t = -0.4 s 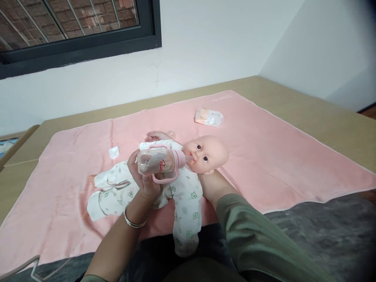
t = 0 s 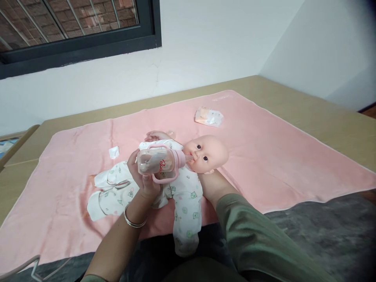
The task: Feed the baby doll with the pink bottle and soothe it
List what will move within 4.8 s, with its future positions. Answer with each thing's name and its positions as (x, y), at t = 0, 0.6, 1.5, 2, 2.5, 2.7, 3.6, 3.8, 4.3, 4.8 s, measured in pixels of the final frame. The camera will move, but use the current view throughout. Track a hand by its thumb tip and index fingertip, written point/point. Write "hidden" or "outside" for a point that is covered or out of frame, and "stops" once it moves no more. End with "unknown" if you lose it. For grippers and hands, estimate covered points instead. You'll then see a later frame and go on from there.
right hand: (202, 172)/(212, 171) (202, 167)/(217, 172) (201, 169)/(218, 170) (203, 169)/(214, 168) (195, 139)/(216, 143) (202, 159)/(221, 168) (204, 159)/(224, 166) (198, 168)/(216, 175) (209, 164)/(214, 170) (198, 162)/(214, 172)

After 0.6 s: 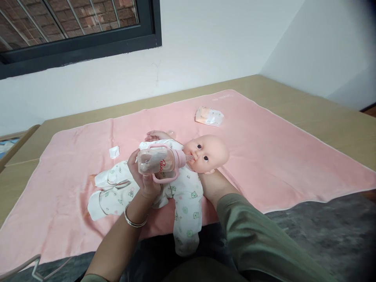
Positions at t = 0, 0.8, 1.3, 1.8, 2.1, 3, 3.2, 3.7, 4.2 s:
right hand: (202, 167)/(218, 172) (202, 168)/(218, 170) (204, 168)/(214, 168) (195, 138)/(217, 143) (202, 159)/(221, 168) (204, 159)/(225, 165) (198, 168)/(216, 174) (209, 164)/(214, 170) (198, 162)/(214, 172)

